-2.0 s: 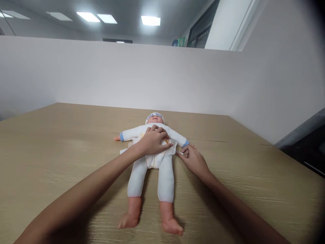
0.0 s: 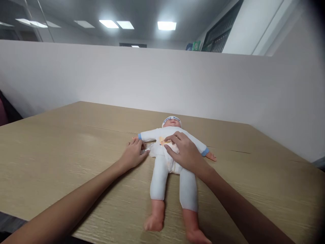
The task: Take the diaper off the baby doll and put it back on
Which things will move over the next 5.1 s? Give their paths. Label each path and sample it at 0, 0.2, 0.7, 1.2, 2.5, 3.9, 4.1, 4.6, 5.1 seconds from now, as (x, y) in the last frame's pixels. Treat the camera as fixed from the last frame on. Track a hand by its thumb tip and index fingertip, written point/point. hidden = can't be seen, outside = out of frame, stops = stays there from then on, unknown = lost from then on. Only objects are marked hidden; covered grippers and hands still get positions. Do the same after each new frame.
left hand: (148, 150)/(144, 148) (148, 149)/(143, 151) (169, 135)/(166, 144) (165, 137)/(161, 139) (172, 167)/(166, 167) (171, 158)/(167, 161) (168, 155)/(165, 160) (166, 156)/(163, 159) (151, 151)/(151, 141)
right hand: (168, 145)/(165, 143) (161, 145)/(160, 144) (163, 143)/(160, 133) (169, 138)/(165, 131) (178, 175)/(178, 172) (180, 166)/(181, 170) (181, 164)/(181, 168) (185, 167)/(184, 169) (207, 167)/(202, 159)

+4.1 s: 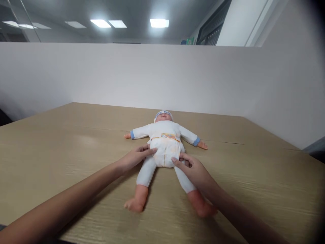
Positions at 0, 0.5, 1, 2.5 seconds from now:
left hand: (159, 148)/(156, 155) (156, 150)/(155, 154) (142, 147)/(142, 137) outside
right hand: (172, 157)/(172, 162) (176, 160)/(176, 163) (198, 158)/(194, 151) outside

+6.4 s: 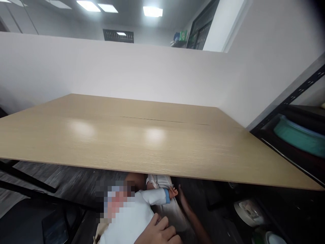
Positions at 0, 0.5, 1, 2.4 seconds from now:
baby doll in white outfit: (133, 226) (131, 228) (116, 232) (156, 147)
left hand: (180, 243)/(173, 237) outside (131, 211)/(128, 189) (131, 145)/(131, 139)

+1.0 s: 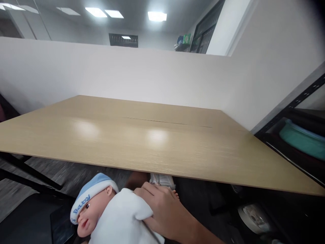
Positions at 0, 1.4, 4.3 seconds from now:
baby doll in white outfit: (124, 224) (160, 146) (163, 118)
white diaper with orange print: (162, 181) hidden (166, 187)
left hand: (136, 208)/(133, 188) (136, 145)/(136, 139) (161, 197)/(160, 197)

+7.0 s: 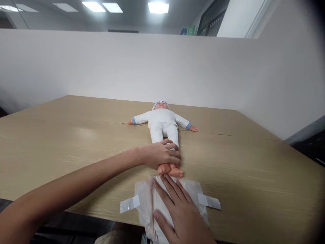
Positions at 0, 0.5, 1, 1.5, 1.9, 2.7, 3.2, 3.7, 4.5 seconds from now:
baby doll in white outfit: (162, 125) (161, 113) (160, 111) (157, 120) (159, 125) (160, 131) stops
white diaper with orange print: (168, 220) (159, 181) (158, 169) (156, 152) (156, 152) (155, 151) (160, 133) (161, 127) (160, 139)
left hand: (168, 166)/(176, 166) (180, 122)/(183, 113) (175, 111)/(178, 106) (170, 137)/(175, 125) (136, 157)/(149, 150) (148, 169)/(152, 149) (149, 126)/(149, 128) (154, 114)/(155, 121) (176, 130)/(175, 128)
right hand: (157, 210)/(153, 181) (149, 156)/(150, 143) unknown

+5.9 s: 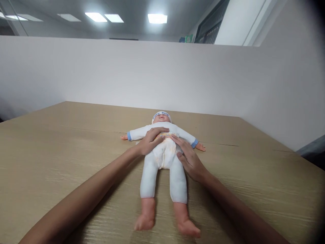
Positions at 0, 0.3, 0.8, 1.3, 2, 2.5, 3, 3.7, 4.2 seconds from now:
left hand: (165, 135)/(169, 130) (144, 142)/(145, 138) (138, 148)/(131, 148) unknown
right hand: (176, 151)/(170, 137) (172, 144)/(167, 137) (150, 140)/(151, 138) (151, 141)/(151, 136) (155, 131)/(153, 129) (162, 130)/(157, 125) (171, 173)/(168, 173) (163, 171)/(163, 165) (165, 170)/(165, 166)

